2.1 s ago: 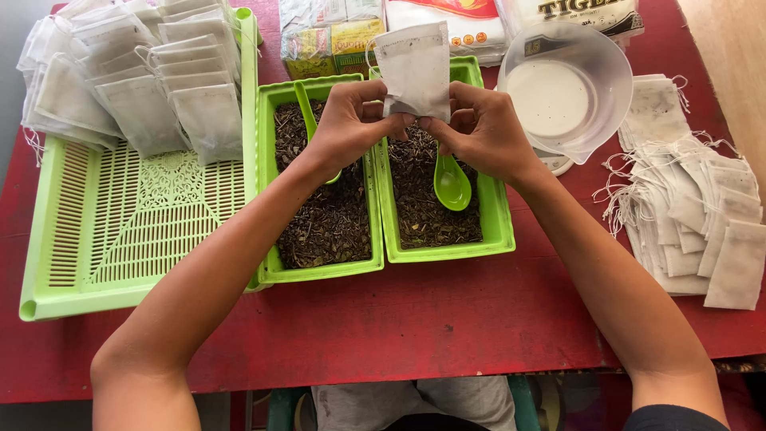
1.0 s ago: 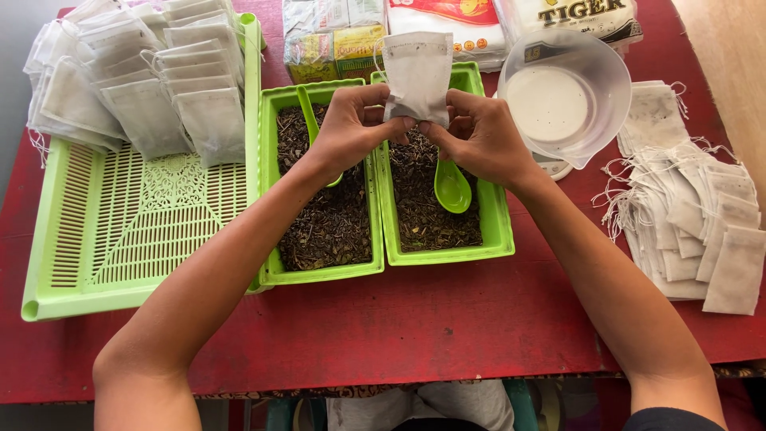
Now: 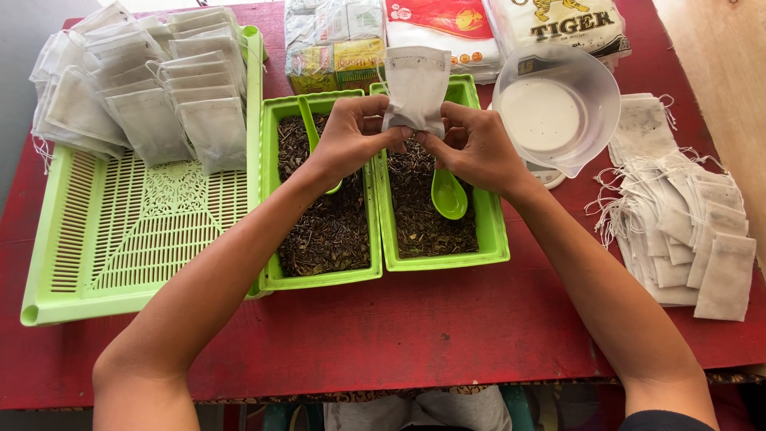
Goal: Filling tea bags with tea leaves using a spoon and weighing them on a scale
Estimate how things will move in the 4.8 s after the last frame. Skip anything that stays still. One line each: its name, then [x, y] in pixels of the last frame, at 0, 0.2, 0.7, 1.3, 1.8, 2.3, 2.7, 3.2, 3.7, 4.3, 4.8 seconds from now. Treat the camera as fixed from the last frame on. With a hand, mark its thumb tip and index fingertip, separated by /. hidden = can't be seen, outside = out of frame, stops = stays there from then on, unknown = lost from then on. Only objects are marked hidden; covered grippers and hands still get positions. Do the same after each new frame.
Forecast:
right hand: [416, 139]/[425, 139] [416, 139]/[425, 141] [415, 140]/[428, 143] [411, 140]/[425, 143] [414, 140]/[426, 143] [414, 132]/[430, 134] [420, 138]/[422, 128] [417, 129]/[420, 132] [422, 121]/[426, 138] [422, 119]/[427, 140] [419, 127]/[420, 123]

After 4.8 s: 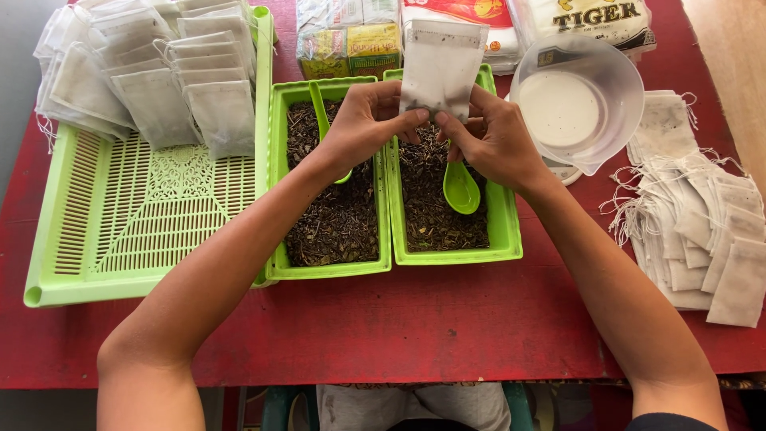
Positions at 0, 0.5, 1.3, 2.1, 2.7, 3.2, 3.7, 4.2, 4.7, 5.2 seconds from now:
white drawstring tea bag: [440, 69] [448, 84] [445, 78] [440, 70] [430, 88] [436, 127] [455, 77] [447, 92] [431, 88] [426, 90]
left hand: [431, 114]/[431, 104] [430, 120]/[432, 102] [430, 114]/[428, 114] [427, 114]/[422, 103] [430, 125]/[428, 101] [428, 127]/[436, 97] [432, 124]/[430, 119] [429, 125]/[406, 86] [422, 103]/[422, 94] [417, 105]/[426, 98]
right hand: [435, 117]/[436, 112] [439, 118]/[444, 109] [446, 106]/[438, 107] [442, 121]/[448, 103] [432, 132]/[432, 111] [453, 135]/[441, 111] [439, 119]/[435, 128] [431, 129]/[439, 110] [427, 135]/[440, 106] [431, 139]/[445, 82]

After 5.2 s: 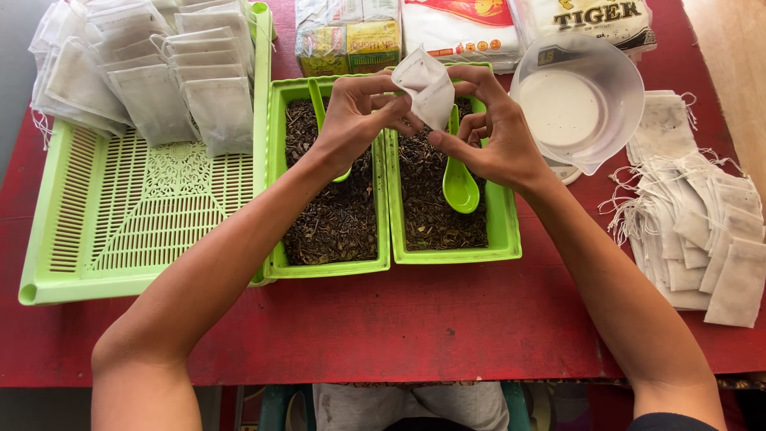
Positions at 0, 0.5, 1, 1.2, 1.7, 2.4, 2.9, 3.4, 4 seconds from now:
white drawstring tea bag: [426, 87] [440, 99] [417, 97] [419, 96] [423, 98] [413, 85] [407, 89] [409, 95] [405, 84]
green plastic spoon: [460, 177] [460, 177] [460, 177] [460, 177] [460, 177] [460, 177] [460, 151] [464, 122] [456, 119]
left hand: [417, 103]/[426, 96] [423, 111]/[427, 94] [399, 82]/[403, 79] [400, 82]/[406, 74] [414, 86]/[409, 78] [396, 72]/[395, 56] [392, 71]/[395, 61] [391, 83]/[396, 70] [389, 70]/[388, 59]
right hand: [430, 138]/[445, 80] [427, 135]/[437, 98] [449, 122]/[437, 94] [447, 112]/[441, 100] [446, 110]/[458, 99] [438, 136]/[471, 125] [451, 122]/[457, 101] [467, 94]/[464, 60] [469, 117]/[464, 97]

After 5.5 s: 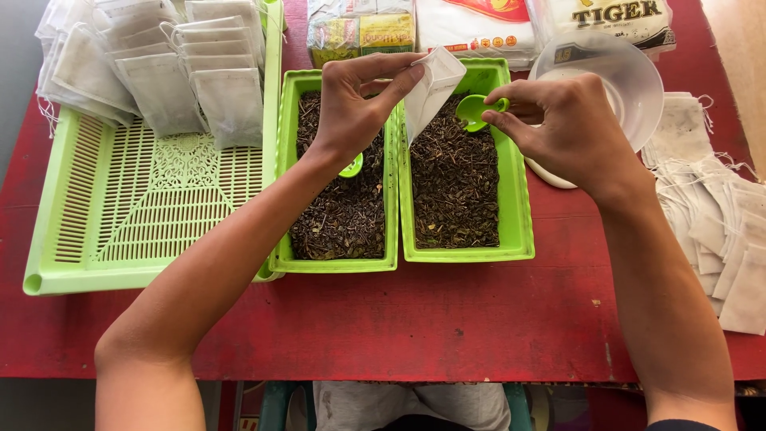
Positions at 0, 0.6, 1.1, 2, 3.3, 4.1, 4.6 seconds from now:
white drawstring tea bag: [431, 90] [429, 87] [433, 100] [441, 131] [440, 99] stops
green plastic spoon: [478, 111] [488, 107] [559, 53] [511, 95] [482, 143] [478, 137] [556, 59]
left hand: [422, 76]/[423, 56] [415, 69]/[420, 46] [426, 81]/[427, 65] [453, 116]/[457, 96] [432, 82]/[430, 70] [432, 84]/[435, 68] [433, 84]/[435, 65]
right hand: [485, 123]/[488, 101] [507, 98]/[508, 86] [600, 33]/[608, 24] [527, 93]/[538, 73] [489, 141]/[496, 124] [494, 129]/[497, 117] [593, 41]/[601, 32]

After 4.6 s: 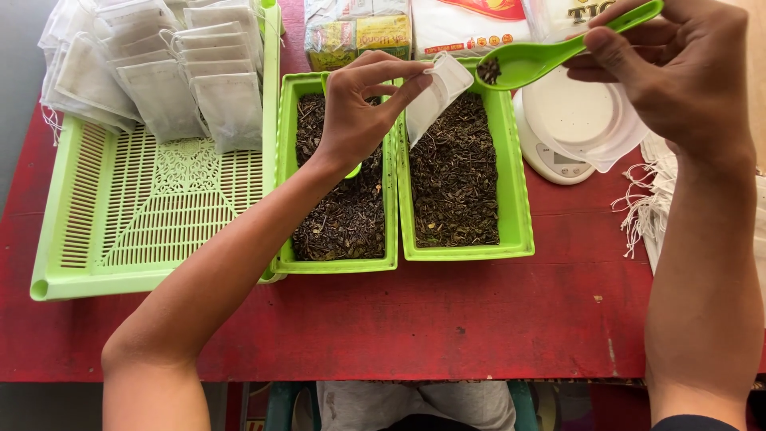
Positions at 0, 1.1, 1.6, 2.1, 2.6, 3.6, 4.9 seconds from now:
white drawstring tea bag: [436, 96] [436, 122] [433, 91] [429, 87] [430, 87] [428, 87] [442, 103]
green plastic spoon: [548, 55] [490, 85] [516, 68] [486, 112] [468, 126] [455, 133] [483, 66]
left hand: [427, 83]/[429, 64] [442, 102]/[440, 91] [420, 76]/[421, 63] [416, 71]/[418, 62] [419, 71]/[419, 65] [418, 70]/[417, 63] [434, 91]/[432, 72]
right hand: [585, 36]/[593, 27] [502, 100]/[514, 72] [532, 60]/[546, 51] [495, 112]/[502, 97] [475, 131]/[480, 111] [464, 128]/[468, 116] [498, 84]/[502, 69]

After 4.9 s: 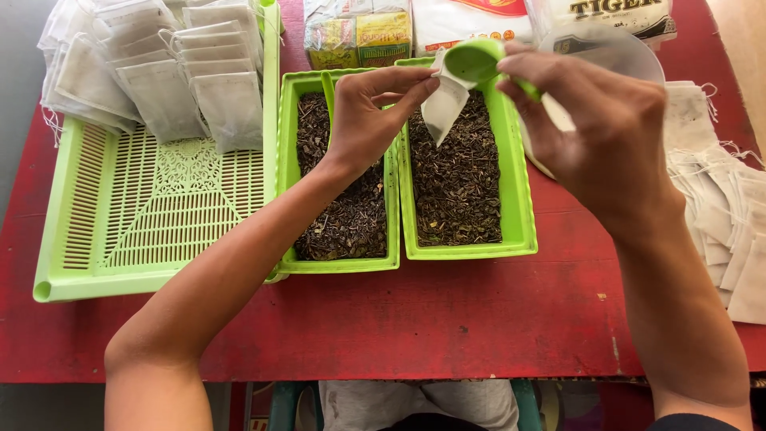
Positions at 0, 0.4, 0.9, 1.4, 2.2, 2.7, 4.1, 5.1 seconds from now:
white drawstring tea bag: [443, 102] [411, 71] [428, 108] [459, 70] [456, 84] [463, 72] [470, 59] [466, 67]
green plastic spoon: [485, 65] [489, 140] [474, 171] stops
left hand: [435, 90]/[433, 71] [389, 47]/[398, 40] [429, 75]/[445, 64] [447, 116]/[449, 110] [449, 133]/[447, 122] [450, 128]/[447, 120] [446, 115]/[436, 99] [447, 103]/[442, 106]
right hand: [500, 82]/[503, 67] [503, 116]/[496, 57] [440, 139]/[432, 120] [458, 108]/[458, 86] [449, 127]/[454, 121] [449, 129]/[456, 115] [462, 102]/[461, 98] [453, 118]/[459, 102]

